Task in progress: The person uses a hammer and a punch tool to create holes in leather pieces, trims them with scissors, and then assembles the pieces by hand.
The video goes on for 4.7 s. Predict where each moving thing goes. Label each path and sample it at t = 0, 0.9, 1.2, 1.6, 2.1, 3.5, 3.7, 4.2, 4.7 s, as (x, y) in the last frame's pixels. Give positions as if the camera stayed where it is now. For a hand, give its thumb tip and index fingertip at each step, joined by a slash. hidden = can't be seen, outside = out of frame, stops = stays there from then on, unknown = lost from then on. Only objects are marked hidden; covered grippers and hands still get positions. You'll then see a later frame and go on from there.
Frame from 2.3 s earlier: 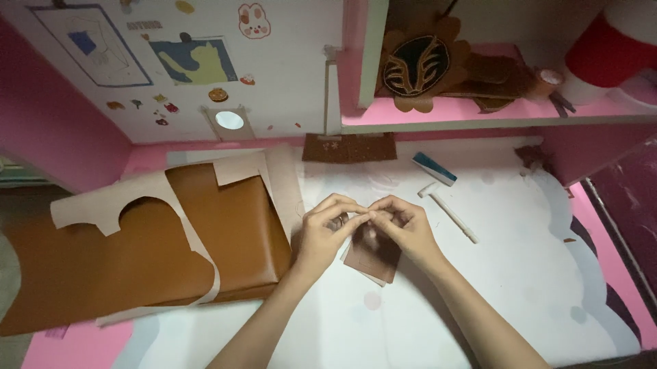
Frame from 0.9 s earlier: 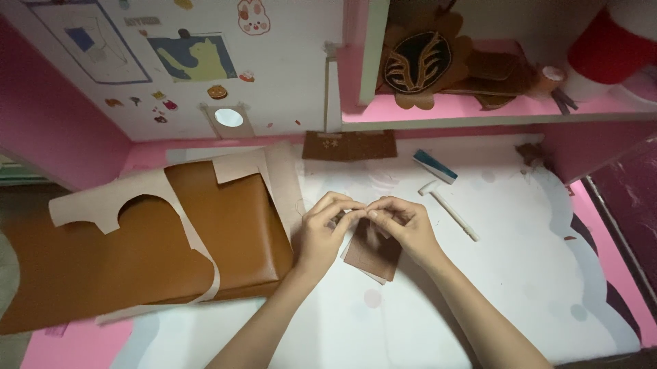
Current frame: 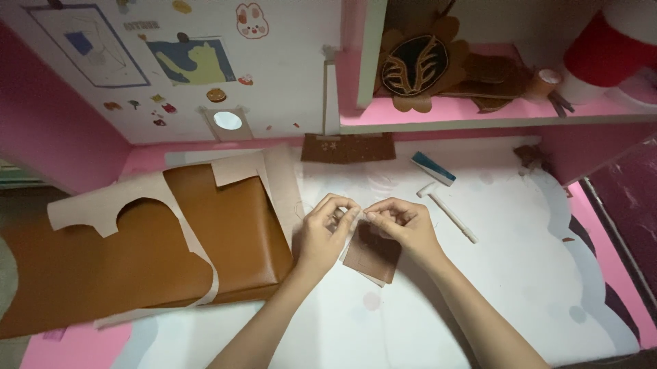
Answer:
left hand: (354, 210)/(356, 210) (363, 220)/(370, 216) (363, 220)/(366, 218) (358, 225)/(357, 226) (359, 225)/(356, 227) (356, 217)/(358, 218) (352, 215)/(356, 215) (354, 211)/(360, 210) (359, 210)/(363, 210)
right hand: (368, 217)/(364, 209) (372, 217)/(367, 217) (371, 217)/(367, 219) (367, 223)/(365, 223) (369, 221)/(367, 224) (368, 220)/(364, 220) (366, 222)/(363, 223) (375, 209)/(374, 206) (368, 220)/(366, 216)

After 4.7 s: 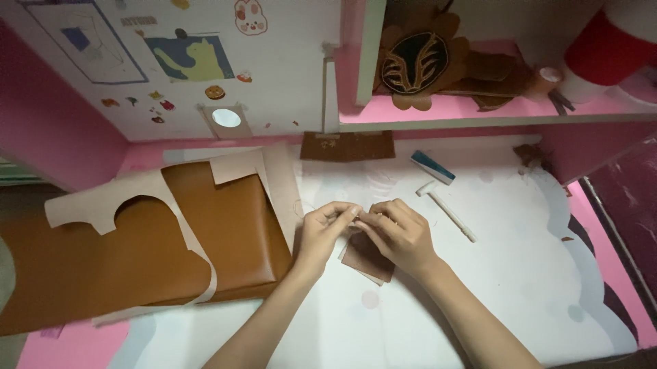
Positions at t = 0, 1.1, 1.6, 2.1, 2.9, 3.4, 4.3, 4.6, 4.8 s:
needle and thread: (357, 215) (358, 219) (358, 216) (359, 217) (346, 201) (337, 192) (335, 201) stops
scissors with orange and black handles: hidden hidden hidden hidden (354, 211) (372, 215) (365, 228) stops
left hand: (357, 209)/(361, 209) (359, 215)/(364, 217) (360, 213)/(364, 215) (361, 214)/(365, 215) (353, 210)/(359, 204) (337, 197)/(342, 201) (329, 195)/(336, 196) stops

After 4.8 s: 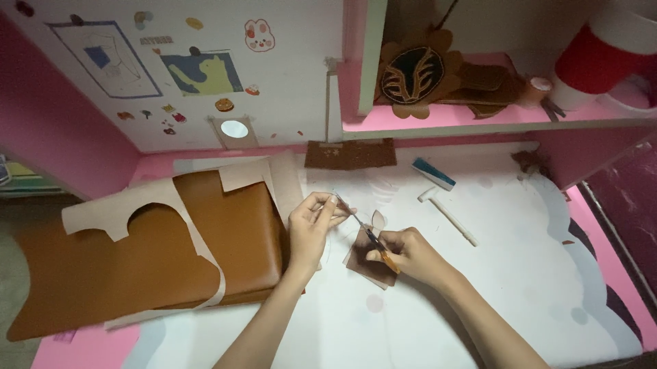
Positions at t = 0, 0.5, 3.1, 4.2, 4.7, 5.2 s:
needle and thread: (340, 205) (341, 206) (352, 211) (378, 204) (357, 224) (355, 218)
left hand: (334, 200)/(341, 202) (333, 198)/(341, 201) (353, 213)/(362, 216) (293, 211)/(295, 210) (283, 216)/(277, 210) (347, 222)/(352, 215)
right hand: (368, 257)/(386, 262) (376, 253)/(391, 259) outside (386, 200)/(380, 207) (359, 229)/(363, 228) (356, 223)/(360, 222)

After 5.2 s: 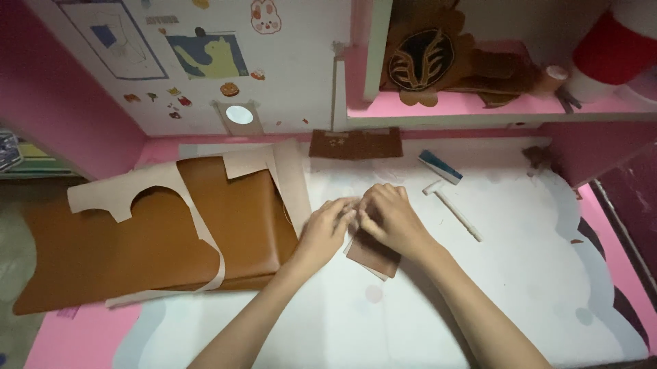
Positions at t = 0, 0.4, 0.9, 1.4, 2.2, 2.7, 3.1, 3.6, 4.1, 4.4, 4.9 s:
small brown leather pieces with bunny ears: (374, 252) (374, 252) (374, 252) (374, 252) (374, 252) (374, 252) (375, 246) (357, 216) (336, 202) (336, 206) (347, 214)
needle and thread: (358, 208) (363, 201) (378, 191) (401, 197) (515, 185) hidden hidden hidden (373, 200) (371, 203) (378, 197)
left hand: (350, 212)/(356, 205) (349, 210)/(352, 206) (366, 195)/(375, 203) (354, 219)/(347, 236) (255, 247)/(254, 270) (359, 255)/(344, 229) (372, 256)/(347, 225) (363, 226)/(351, 209) (348, 204)/(342, 201) (347, 200)/(344, 197) (343, 204)/(348, 204)
right hand: (359, 213)/(363, 213) (369, 199)/(371, 199) (385, 186)/(387, 192) (425, 176)/(436, 171) (538, 162)/(550, 175) outside (619, 167)/(627, 169) (422, 171)/(422, 176) (373, 202)/(370, 212) (371, 204)/(368, 208) (377, 197)/(372, 196)

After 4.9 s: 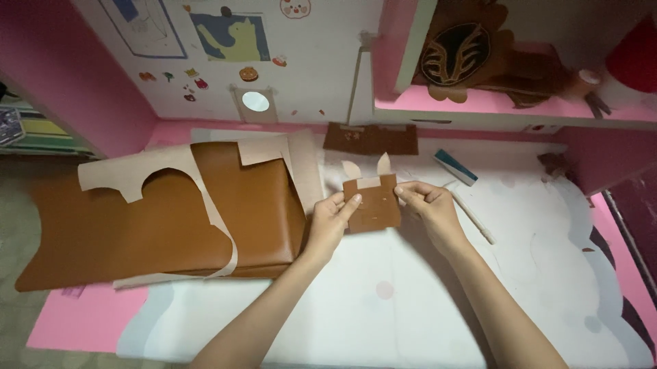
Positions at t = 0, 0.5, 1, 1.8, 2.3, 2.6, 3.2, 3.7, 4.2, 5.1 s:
small brown leather pieces with bunny ears: (372, 204) (364, 206) (373, 221) (370, 216) (371, 225) (367, 227) (367, 229) (371, 234) stops
needle and thread: (396, 191) (389, 197) (408, 178) (399, 187) (381, 204) (383, 201) (379, 206) stops
left hand: (359, 196)/(363, 197) (347, 187)/(350, 185) (361, 197)/(364, 195) (361, 199)/(362, 195) (368, 201)/(369, 202) (372, 203)/(374, 202) (370, 206)/(372, 207) stops
right hand: (396, 191)/(390, 190) (389, 197)/(385, 197) (418, 178)/(409, 180) (409, 197)/(402, 185) (384, 206)/(382, 204) (385, 203)/(386, 202) (383, 206)/(381, 207) stops

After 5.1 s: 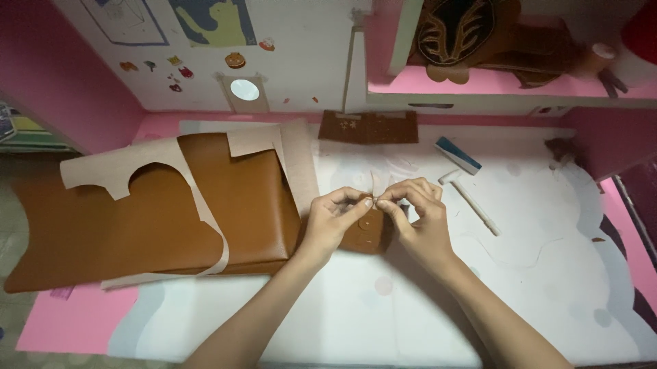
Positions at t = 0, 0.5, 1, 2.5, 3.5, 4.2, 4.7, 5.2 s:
small brown leather pieces with bunny ears: (368, 225) (369, 231) (373, 236) (371, 231) (369, 221) (358, 212) (365, 213) (366, 218)
needle and thread: (375, 200) (371, 200) (377, 202) (379, 202) (401, 197) (435, 195) (418, 207) (370, 195)
left hand: (371, 201)/(372, 200) (371, 208)/(372, 202) (376, 212)/(375, 203) (374, 206)/(376, 202) (366, 200)/(367, 196) (348, 191)/(350, 187) (357, 196)/(358, 191) (364, 200)/(367, 195)
right hand: (378, 201)/(380, 203) (371, 205)/(373, 197) (379, 201)/(383, 203) (386, 202)/(386, 205) (409, 192)/(411, 193) (479, 176)/(477, 171) (421, 183)/(425, 181) (376, 204)/(375, 201)

